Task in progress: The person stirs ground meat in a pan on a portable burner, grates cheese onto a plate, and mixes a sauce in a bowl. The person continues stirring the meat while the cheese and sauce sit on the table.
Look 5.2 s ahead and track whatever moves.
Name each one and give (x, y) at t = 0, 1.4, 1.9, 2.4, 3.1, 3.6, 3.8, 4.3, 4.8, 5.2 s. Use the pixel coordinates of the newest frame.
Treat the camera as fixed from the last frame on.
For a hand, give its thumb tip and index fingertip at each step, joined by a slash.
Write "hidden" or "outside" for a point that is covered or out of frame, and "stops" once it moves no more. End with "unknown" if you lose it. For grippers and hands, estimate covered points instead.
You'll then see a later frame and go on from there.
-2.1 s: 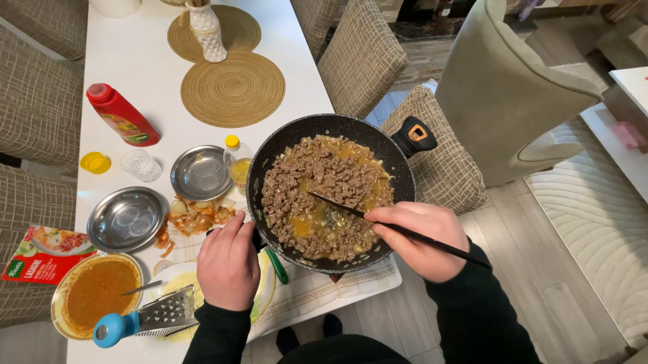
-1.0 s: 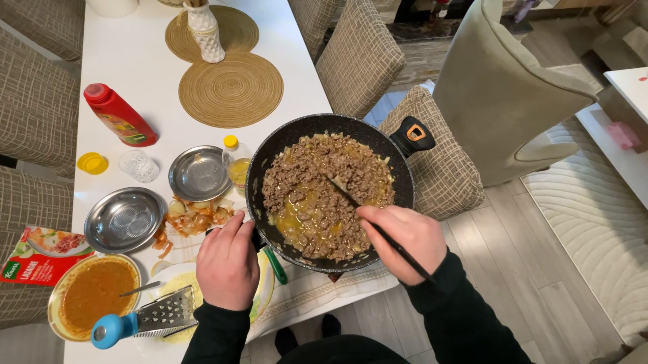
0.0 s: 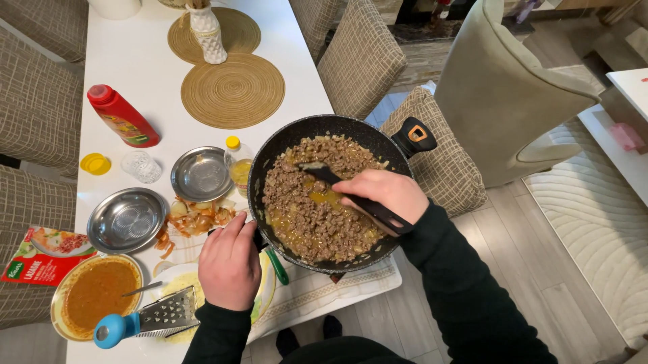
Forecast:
black plastic slotted spatula: (354, 198) (366, 257) (381, 245) (400, 232) (385, 277) (403, 251) (404, 248) (395, 250) (368, 258) (374, 266)
right hand: (344, 202)/(334, 189) (343, 250)/(337, 239) (364, 243)/(359, 232) (385, 228)/(380, 219) (366, 269)/(362, 261) (389, 245)/(380, 236) (388, 240)/(381, 230) (403, 262)/(397, 252) (386, 288)/(379, 273) (384, 283)/(378, 271)

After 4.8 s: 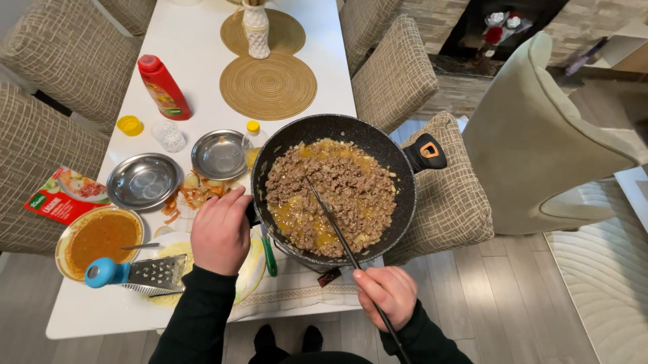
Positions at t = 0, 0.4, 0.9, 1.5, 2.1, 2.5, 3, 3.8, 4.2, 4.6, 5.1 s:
black plastic slotted spatula: (351, 258) (354, 267) (353, 270) (269, 245) (218, 263) (238, 263) (247, 260) (242, 259) stops
metal box grater with blue handle: (143, 273) (143, 273) (143, 273) (143, 273) (152, 273) (162, 272) (167, 274) (178, 277) (168, 270) (176, 272) (176, 267)
left hand: (240, 209)/(249, 197) (242, 212)/(249, 198) (242, 209)/(249, 197) (137, 235)/(146, 213) (87, 266)/(93, 247) (109, 271)/(111, 256) (125, 275)/(120, 254) (127, 289)/(130, 256) (113, 272)/(116, 243) (123, 267)/(128, 246) (125, 267)/(122, 252)
right hand: (362, 290)/(357, 273) (360, 284)/(356, 271) (356, 283)/(352, 270) (265, 303)/(280, 275) (235, 283)/(211, 270) (234, 274)/(247, 263) (260, 270)/(244, 266) (232, 279)/(243, 265) (234, 274)/(244, 262) (193, 270)/(187, 244) (197, 283)/(184, 267)

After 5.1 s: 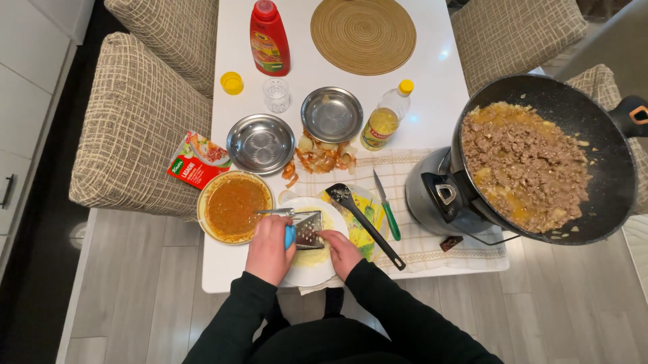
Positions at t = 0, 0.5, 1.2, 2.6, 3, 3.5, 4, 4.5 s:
metal box grater with blue handle: (304, 232) (303, 232) (299, 231) (287, 233) (285, 231) (286, 230) (291, 230) (286, 225)
left hand: (291, 237)/(289, 223) (290, 239)/(288, 224) (286, 239)/(283, 223) (264, 233)/(263, 220) (265, 235)/(265, 221) (274, 246)/(272, 230) (282, 246)/(279, 230) (276, 243)/(274, 228)
right hand: (332, 248)/(318, 233) (327, 239)/(314, 220) (328, 241)/(314, 223) (328, 198)/(301, 215) (311, 225)/(309, 221) (317, 230)/(315, 222) (317, 237)/(311, 218) (328, 244)/(315, 233)

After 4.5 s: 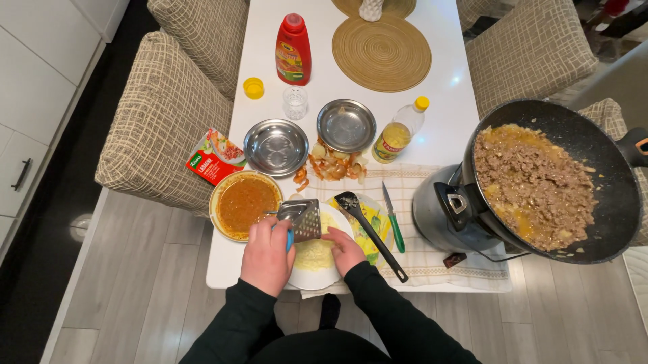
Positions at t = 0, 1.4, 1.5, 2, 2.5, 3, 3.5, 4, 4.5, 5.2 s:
metal box grater with blue handle: (300, 222) (309, 226) (304, 227) (306, 221) (286, 173) (252, 94) (257, 95) (262, 100) (251, 90) (251, 90)
left hand: (287, 241)/(287, 225) (294, 243)/(293, 222) (294, 242)/(292, 222) (287, 227)/(285, 212) (263, 178)/(260, 160) (236, 88)/(232, 65) (249, 73)/(245, 59) (261, 88)/(259, 63) (269, 112)/(269, 84) (318, 239)/(318, 222)
right hand: (334, 249)/(322, 237) (344, 243)/(337, 220) (333, 259)/(310, 233) (351, 245)/(340, 223) (320, 206)/(311, 180) (267, 121)/(264, 96) (272, 113)/(268, 95) (269, 114)/(267, 96) (304, 154)/(298, 136) (328, 240)/(317, 227)

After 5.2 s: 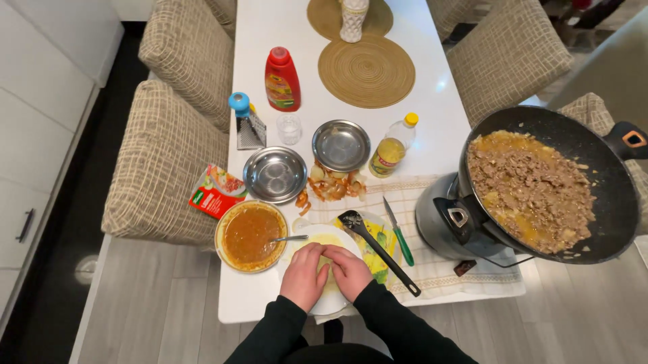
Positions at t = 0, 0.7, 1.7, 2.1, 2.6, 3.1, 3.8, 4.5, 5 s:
metal spoon: (286, 239) (285, 237) (269, 234) (274, 223) (263, 208) (268, 223) (264, 205) (272, 230) (255, 210)
left hand: (326, 265)/(324, 247) (270, 276)/(267, 264) (267, 289)/(255, 268) stops
right hand: (336, 264)/(324, 252) (305, 237)/(299, 227) (280, 233)/(275, 234) (295, 222)/(287, 222) (282, 206)/(271, 202) (285, 214)/(275, 216) (285, 198)/(274, 197) (297, 218)/(288, 220) (268, 203)/(261, 206)

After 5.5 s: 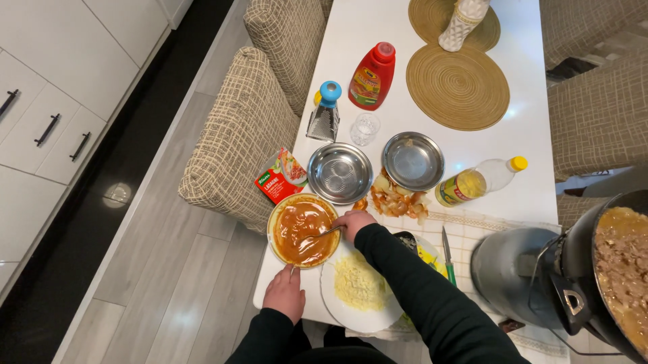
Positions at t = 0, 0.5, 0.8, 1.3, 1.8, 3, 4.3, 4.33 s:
metal spoon: (323, 235) (323, 204) (324, 211) (333, 238) (321, 208) (319, 222) (319, 216) (317, 212)
right hand: (341, 225)/(332, 226) (340, 200)/(333, 197) (347, 210)/(340, 206) (358, 234)/(347, 234) (347, 210)/(338, 202) (344, 220)/(334, 217) (350, 216)/(337, 209) (349, 213)/(337, 206)

